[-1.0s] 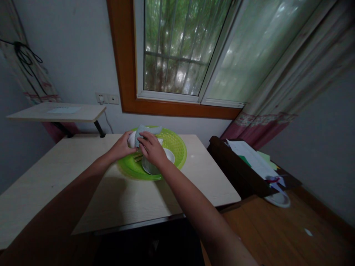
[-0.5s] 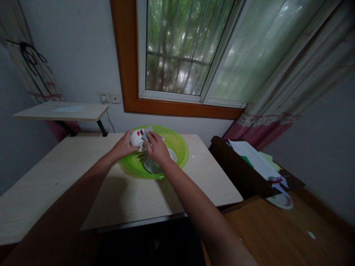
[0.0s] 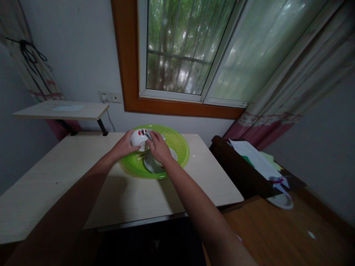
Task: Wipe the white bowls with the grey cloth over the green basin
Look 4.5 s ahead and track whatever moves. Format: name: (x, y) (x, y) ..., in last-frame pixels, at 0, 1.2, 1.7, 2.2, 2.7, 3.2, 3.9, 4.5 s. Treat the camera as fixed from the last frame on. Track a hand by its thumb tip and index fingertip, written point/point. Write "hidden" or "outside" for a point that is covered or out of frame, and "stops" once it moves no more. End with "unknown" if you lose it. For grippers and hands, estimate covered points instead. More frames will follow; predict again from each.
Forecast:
grey cloth: (149, 136) (154, 137) (144, 133) (150, 136) (143, 133) (147, 135) stops
right hand: (147, 141)/(147, 132) (157, 132)/(151, 132) (140, 145)/(135, 138) (150, 137)/(148, 132) (140, 146)/(137, 137) (147, 140)/(146, 132) (144, 143)/(143, 133) (144, 142)/(145, 132)

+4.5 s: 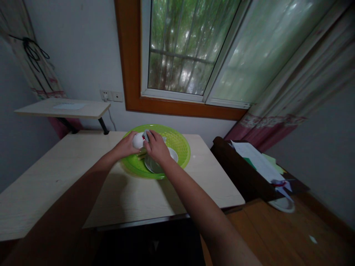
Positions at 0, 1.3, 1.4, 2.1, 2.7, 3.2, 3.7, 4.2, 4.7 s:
grey cloth: (146, 135) (143, 132) (144, 133) (144, 132) (156, 140) (145, 133) (154, 138) (145, 132) (153, 139)
right hand: (145, 141)/(145, 131) (142, 146)/(137, 137) (144, 143)/(141, 134) (144, 145)/(138, 138) (153, 137)/(152, 139) (146, 143)/(141, 136) (149, 140)/(149, 133) (142, 148)/(140, 135) (146, 147)/(150, 132)

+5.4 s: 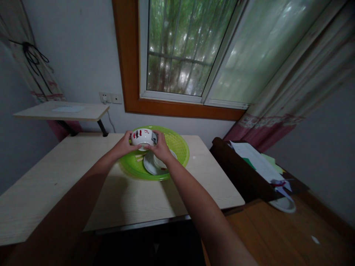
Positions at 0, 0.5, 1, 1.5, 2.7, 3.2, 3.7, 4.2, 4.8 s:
grey cloth: (155, 138) (148, 137) (143, 136) (155, 138) (152, 138) (143, 134) (152, 137) (142, 131) (153, 138)
left hand: (141, 146)/(135, 135) (142, 150)/(139, 137) (141, 149)/(137, 138) (140, 145)/(132, 135) (142, 147)/(134, 139) (140, 147)/(133, 139) (138, 142)/(128, 136) stops
right hand: (146, 147)/(152, 131) (147, 147)/(146, 132) (140, 148)/(138, 135) (145, 147)/(150, 135) (145, 145)/(150, 129) (141, 148)/(136, 135) (150, 139)/(149, 130) (139, 152)/(134, 143) (148, 143)/(150, 131)

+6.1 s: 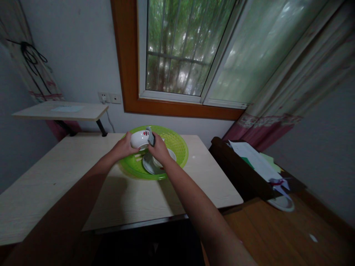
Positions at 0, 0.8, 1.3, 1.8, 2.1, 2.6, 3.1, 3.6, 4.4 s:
grey cloth: (151, 137) (144, 135) (153, 138) (155, 139) (153, 139) (146, 138) (144, 135) (149, 134) (146, 134)
right hand: (149, 146)/(151, 131) (144, 143)/(141, 132) (143, 146)/(150, 130) (144, 146)/(153, 131) (144, 146)/(150, 132) (144, 146)/(145, 132) (144, 144)/(141, 133) (152, 139)/(148, 132) (146, 141)/(144, 132)

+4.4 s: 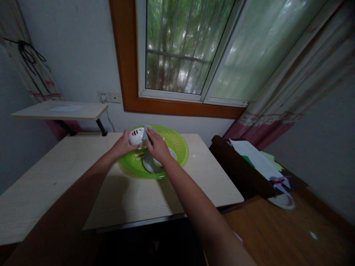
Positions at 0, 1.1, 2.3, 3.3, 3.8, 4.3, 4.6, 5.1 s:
grey cloth: (146, 133) (155, 137) (143, 136) (155, 137) (149, 134) (147, 135) (149, 135) (141, 134)
left hand: (140, 145)/(132, 136) (140, 146)/(133, 135) (140, 147)/(133, 138) (140, 144)/(132, 132) (140, 143)/(132, 136) (138, 138)/(129, 135) (138, 138)/(129, 135) (141, 147)/(134, 137)
right hand: (146, 140)/(144, 131) (144, 145)/(153, 131) (144, 148)/(140, 131) (144, 145)/(151, 131) (148, 143)/(148, 129) (152, 143)/(145, 131) (153, 143)/(148, 131) (146, 149)/(137, 134)

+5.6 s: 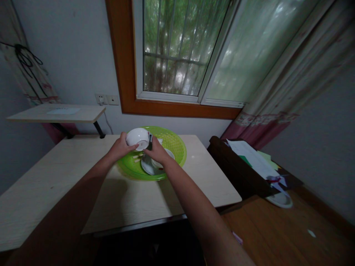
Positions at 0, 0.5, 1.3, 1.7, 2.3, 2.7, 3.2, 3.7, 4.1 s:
grey cloth: (150, 141) (141, 136) (151, 138) (147, 137) (145, 136) (151, 138) (152, 138) (149, 139) (143, 139)
right hand: (144, 150)/(147, 134) (145, 149)/(139, 133) (146, 140)/(146, 137) (146, 140)/(146, 132) (144, 141)/(143, 132) (143, 142)/(146, 134) (143, 146)/(150, 131) (141, 148)/(145, 132) (140, 148)/(138, 136)

